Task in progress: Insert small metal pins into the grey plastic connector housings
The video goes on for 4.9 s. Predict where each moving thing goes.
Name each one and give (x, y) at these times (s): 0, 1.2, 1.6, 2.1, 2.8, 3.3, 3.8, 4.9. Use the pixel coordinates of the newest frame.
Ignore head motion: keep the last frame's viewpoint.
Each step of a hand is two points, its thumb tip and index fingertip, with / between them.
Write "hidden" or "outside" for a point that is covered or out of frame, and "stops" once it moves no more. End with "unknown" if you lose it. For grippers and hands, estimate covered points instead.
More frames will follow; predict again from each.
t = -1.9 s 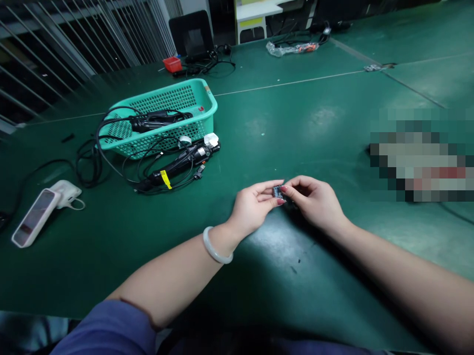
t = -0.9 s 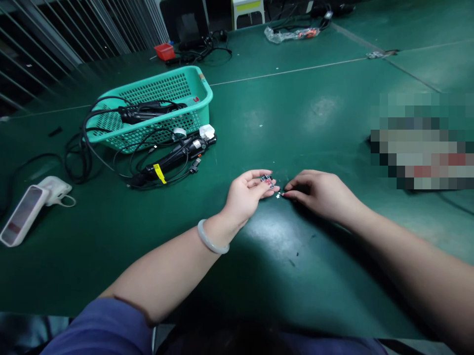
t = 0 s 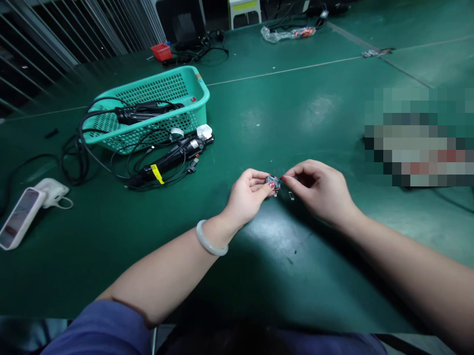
grey plastic connector housing: (273, 182) (264, 176) (267, 180) (271, 185) (264, 176) (270, 182) stops
rectangular metal loop clip: (291, 195) (291, 195) (291, 195) (291, 195) (291, 195) (291, 195) (291, 195) (283, 191)
left hand: (275, 184)/(267, 178) (268, 179)/(261, 172) (271, 184)/(263, 176) (284, 193)/(271, 181) (267, 178)/(262, 172) (279, 186)/(267, 178) (285, 188)/(272, 180) (281, 187)/(269, 179)
right hand: (285, 177)/(286, 182) (281, 189)/(277, 188) (283, 186)/(279, 193) (278, 184)/(274, 186) (281, 188)/(279, 185) (284, 179)/(282, 180) (285, 183)/(279, 184) (290, 190)/(288, 194)

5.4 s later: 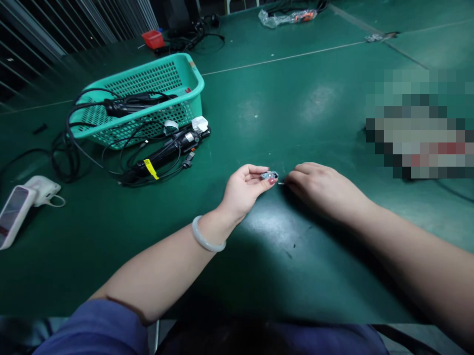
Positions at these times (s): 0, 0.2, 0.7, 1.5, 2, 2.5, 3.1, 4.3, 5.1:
grey plastic connector housing: (270, 176) (269, 176) (269, 176) (270, 178) (272, 180) (271, 178) (217, 184) (229, 182) (257, 165)
left hand: (279, 180)/(267, 172) (279, 180)/(267, 173) (278, 181)/(266, 172) (277, 185)/(269, 173) (279, 190)/(272, 176) (278, 186)/(271, 173) (219, 189)/(219, 178) (233, 184)/(237, 179) (263, 166)/(263, 163)
right hand: (289, 183)/(291, 190) (291, 186)/(291, 195) (279, 183)/(277, 183) (292, 173)/(289, 177) (286, 175)/(282, 180) (288, 173)/(280, 177) (282, 174)/(278, 178) (280, 173)/(276, 178) (272, 186)/(268, 189)

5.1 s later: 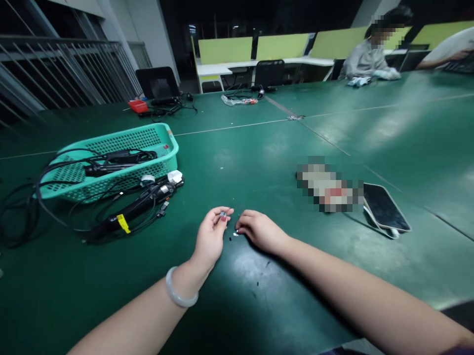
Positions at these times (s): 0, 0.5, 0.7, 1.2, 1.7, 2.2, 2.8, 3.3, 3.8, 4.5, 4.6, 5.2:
grey plastic connector housing: (223, 214) (225, 214) (226, 215) (228, 217) (233, 220) (236, 221) (225, 214) (222, 213) (226, 215) (233, 222) (235, 224) (237, 227)
left hand: (227, 214)/(228, 211) (230, 215)/(229, 207) (234, 217)/(230, 208) (237, 222)/(233, 209) (240, 227)/(238, 210) (237, 227)/(241, 211) (231, 218)/(229, 208) (223, 212)/(222, 208) (231, 216)/(226, 209) (239, 227)/(233, 218) (241, 230)/(234, 220) (245, 233)/(237, 223)
right hand: (239, 229)/(236, 232) (239, 220)/(236, 218) (236, 216)/(237, 211) (236, 220)/(232, 218) (239, 218)/(238, 220) (239, 219)/(239, 223) (240, 223)/(236, 219) (240, 227)/(240, 232) (242, 226)/(240, 226) (245, 221)/(242, 224) (245, 221)/(241, 224) (243, 222)/(238, 223)

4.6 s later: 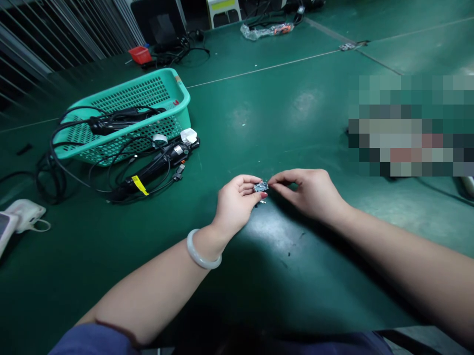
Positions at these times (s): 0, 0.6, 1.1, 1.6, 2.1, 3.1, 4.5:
grey plastic connector housing: (261, 187) (263, 191) (262, 185) (252, 177) (259, 183) (253, 177) (259, 182)
small silver metal contact: (263, 202) (263, 202) (263, 202) (261, 203) (268, 183) hidden hidden
tiny black insert: (256, 206) (256, 206) (256, 206) (256, 206) (256, 206) (256, 206) (267, 182)
left hand: (269, 194)/(260, 183) (274, 198)/(264, 187) (271, 187)/(258, 181) (256, 177)/(248, 173) (268, 188)/(254, 179) (258, 177)/(250, 173) (268, 185)/(255, 180)
right hand: (274, 184)/(268, 188) (271, 186)/(265, 187) (277, 182)/(265, 181) (264, 199)/(262, 202) (275, 181)/(272, 185) (270, 187)/(266, 183) (271, 179)/(267, 180)

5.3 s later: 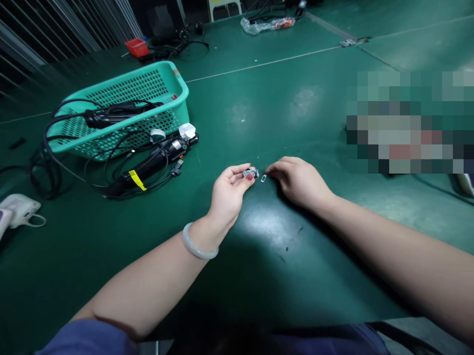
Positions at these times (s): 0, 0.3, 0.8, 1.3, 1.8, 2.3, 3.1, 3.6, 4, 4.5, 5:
grey plastic connector housing: (250, 174) (252, 173) (252, 173) (252, 174) (253, 174) (253, 174) (253, 174) (253, 174) (257, 177) (262, 183) (261, 180)
rectangular metal loop clip: (263, 178) (262, 178) (262, 178) (263, 181) (264, 181) (265, 187) (265, 186) (266, 189) (268, 183) (269, 183) hidden
left hand: (255, 173)/(250, 167) (257, 174)/(250, 167) (257, 174)/(251, 168) (257, 174)/(250, 168) (259, 176)/(251, 169) (258, 177)/(250, 168) (259, 177)/(251, 169) (259, 177)/(251, 169) (265, 182)/(255, 172) (272, 189)/(261, 178) (269, 185)/(258, 175)
right hand: (272, 173)/(265, 177) (263, 180)/(262, 180) (265, 177)/(264, 178) (270, 179)/(269, 184) (271, 176)/(270, 179) (272, 182)/(274, 187) (272, 183)/(272, 190) (274, 185)/(271, 187) (279, 178)/(277, 183) (278, 177)/(270, 183) (275, 176)/(267, 179)

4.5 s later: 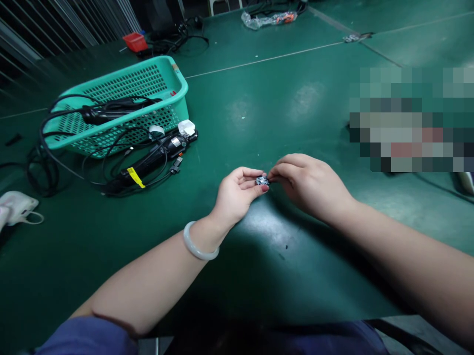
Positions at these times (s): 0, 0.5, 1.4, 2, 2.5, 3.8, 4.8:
grey plastic connector housing: (262, 180) (261, 178) (164, 208) (175, 199) (243, 156) (257, 177) (257, 178)
left hand: (272, 187)/(261, 175) (269, 183)/(258, 173) (172, 208)/(171, 203) (176, 197)/(183, 194) (246, 154)/(255, 151) (263, 185)/(262, 164) (262, 186)/(262, 164)
right hand: (279, 175)/(270, 180) (275, 173)/(267, 176) (267, 178)/(263, 181) (267, 179)/(262, 180) (272, 179)/(262, 178) (266, 174)/(263, 171) (267, 176)/(260, 173)

